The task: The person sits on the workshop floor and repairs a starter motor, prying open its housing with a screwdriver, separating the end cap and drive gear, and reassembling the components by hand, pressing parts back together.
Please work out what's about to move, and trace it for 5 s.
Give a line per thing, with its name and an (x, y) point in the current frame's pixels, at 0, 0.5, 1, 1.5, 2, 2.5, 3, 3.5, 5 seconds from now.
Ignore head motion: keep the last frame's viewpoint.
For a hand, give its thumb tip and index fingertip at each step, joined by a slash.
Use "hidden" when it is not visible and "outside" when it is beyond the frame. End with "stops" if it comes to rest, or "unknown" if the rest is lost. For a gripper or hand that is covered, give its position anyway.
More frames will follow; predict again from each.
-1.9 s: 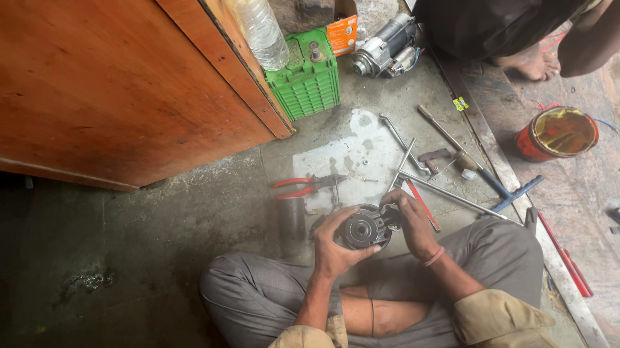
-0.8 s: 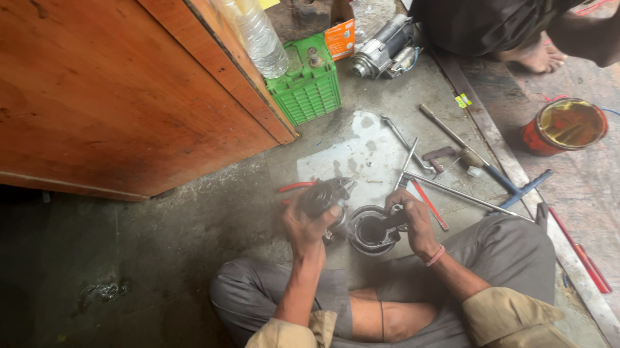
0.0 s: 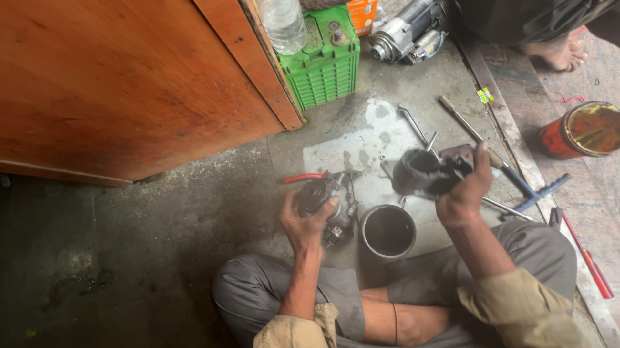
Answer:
starter drive gear assembly: (318, 201) (318, 199) (340, 214) (362, 238) (370, 231) (367, 235) (366, 232) (365, 231) (372, 233)
cast metal starter nose housing: (428, 174) (400, 119) stops
round dark gear end cap: (312, 197) (309, 189) (328, 202) (348, 214) (358, 213) (348, 214) (349, 212) (347, 211) (353, 213)
left hand: (332, 197)/(313, 187) (327, 196)/(312, 181) (349, 207)/(334, 193) (360, 217)/(357, 210) (370, 227)/(365, 215) (351, 215)/(357, 210) (345, 211)/(354, 206) (346, 210)/(351, 208) (356, 217)/(359, 206)
right hand: (491, 137)/(458, 147) (434, 85)/(416, 102) (431, 161)/(437, 157) (366, 285)/(371, 264) (374, 264)/(382, 247) (398, 241)/(372, 255) (400, 252)/(369, 245) (388, 258)/(379, 233) (404, 237)/(378, 244)

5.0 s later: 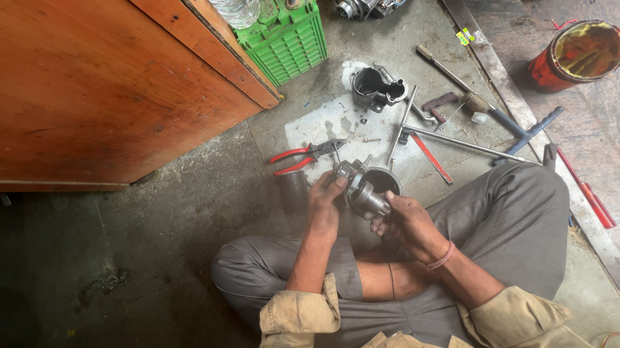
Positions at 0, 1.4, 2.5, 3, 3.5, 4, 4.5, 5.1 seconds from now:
round dark gear end cap: (342, 177) (337, 174) (344, 177) (343, 177) (337, 176) (335, 176) (335, 176) (354, 188)
left hand: (342, 180)/(346, 170) (344, 180)/(342, 168) (355, 187)/(351, 173) (352, 187)/(350, 173) (348, 184)/(344, 173) (345, 183)/(343, 174) (345, 181)/(343, 173) (373, 204)/(349, 175)
right hand: (391, 192)/(369, 202) (385, 194)/(366, 196) (386, 195)/(370, 192) (384, 193)/(366, 206) (382, 195)/(364, 205) (379, 198)/(363, 201) (372, 210)/(368, 199) (380, 209)/(367, 195)

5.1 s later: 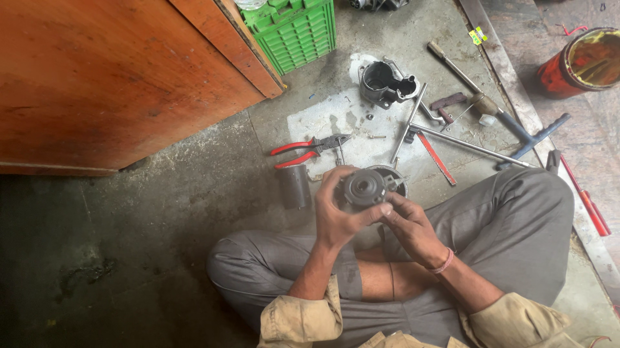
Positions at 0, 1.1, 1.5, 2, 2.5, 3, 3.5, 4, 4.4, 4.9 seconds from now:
starter drive gear assembly: (367, 190) (353, 214) (364, 220) (364, 221) (369, 224) (368, 226) (371, 227) (374, 227) (375, 229) (379, 227)
round dark gear end cap: (363, 188) (351, 215) (364, 220) (365, 222) (370, 224) (369, 227) (374, 228) (378, 227) (379, 229) (383, 229)
thin metal screwdriver: (341, 152) (341, 152) (341, 152) (341, 152) (341, 152) (341, 152) (341, 152) (341, 152) (348, 156) (368, 152)
left hand: (386, 206)/(362, 175) (376, 224)/(336, 197) (388, 244)/(351, 199) (388, 245)/(352, 199) (388, 249)/(356, 201) (389, 253)/(363, 202) (396, 242)/(361, 204) (397, 236)/(363, 206) stops
right hand: (387, 210)/(373, 195) (380, 205)/(382, 189) (369, 257)/(367, 201) (363, 254)/(359, 202) (363, 256)/(364, 200) (362, 256)/(366, 202) (344, 148)/(331, 142) (334, 147)/(318, 149) (343, 147)/(328, 149) (372, 136)/(355, 131)

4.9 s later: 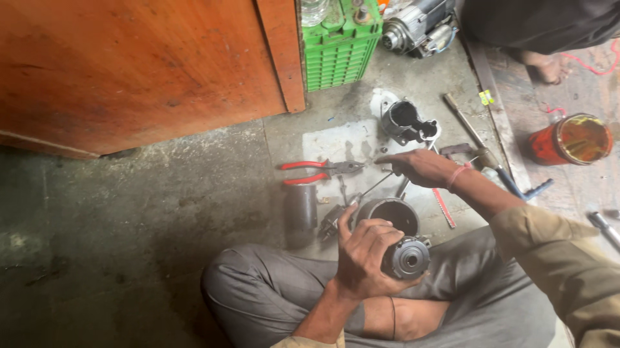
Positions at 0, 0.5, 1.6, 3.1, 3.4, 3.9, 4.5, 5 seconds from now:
starter drive gear assembly: (407, 258) (410, 258) (400, 247) (389, 239) (390, 241) (396, 245) (398, 253) (393, 253)
round dark gear end cap: (411, 260) (415, 260) (403, 249) (392, 238) (390, 239) (397, 243) (402, 254) (504, 244)
thin metal screwdriver: (378, 183) (437, 211) (413, 256) (416, 254) (461, 213) (432, 200) (439, 197) (439, 197)
left hand: (426, 270)/(400, 238) (430, 272)/(404, 236) (419, 263)/(393, 226) (415, 256)/(385, 220) (415, 255)/(384, 221) (418, 258)/(389, 223) (417, 265)/(394, 229) (418, 269)/(389, 230)
right hand: (392, 169)/(375, 162) (464, 223)/(454, 228) (442, 274)/(436, 275) (453, 283)/(454, 277) (499, 242)/(494, 238) (437, 238)/(453, 212) (386, 273)/(423, 219) (553, 260)/(502, 221)

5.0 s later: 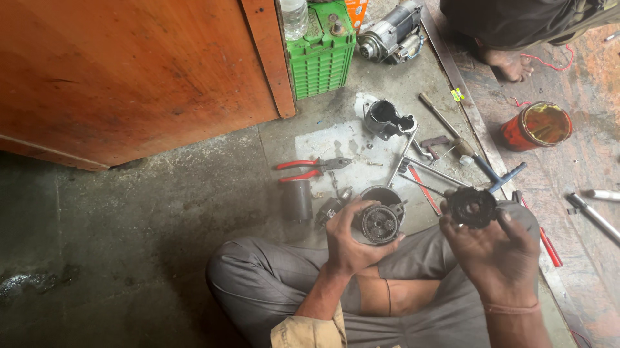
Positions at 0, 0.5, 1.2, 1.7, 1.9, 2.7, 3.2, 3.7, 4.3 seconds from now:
round dark gear end cap: (472, 208) (431, 232) (428, 229) (431, 232) (423, 228) (389, 219) (388, 219) (388, 220) (382, 215)
right hand: (510, 213)/(471, 190) (461, 235)/(416, 215) (458, 231)/(418, 216) (460, 233)/(418, 216) (440, 245)/(428, 212) (379, 242)/(405, 195) (379, 242)/(399, 197) (380, 240)/(399, 197) (373, 237)/(392, 194)

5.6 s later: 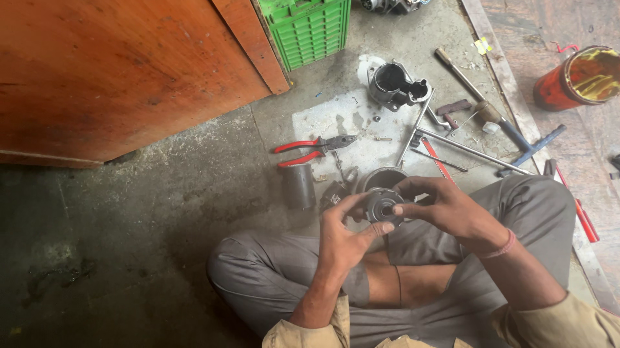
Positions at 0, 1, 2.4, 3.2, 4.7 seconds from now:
starter drive gear assembly: (384, 208) (394, 211) (343, 118) (320, 116) (323, 112)
round dark gear end cap: (386, 209) (400, 221) (341, 113) (321, 113) (324, 110)
left hand: (394, 228)/(375, 196) (400, 241)/(381, 214) (339, 137)/(328, 104) (317, 134)/(311, 115) (395, 160)/(376, 141)
right hand: (396, 212)/(390, 196) (412, 226)/(402, 206) (381, 98)/(365, 101) (329, 106)/(326, 102) (401, 149)/(388, 152)

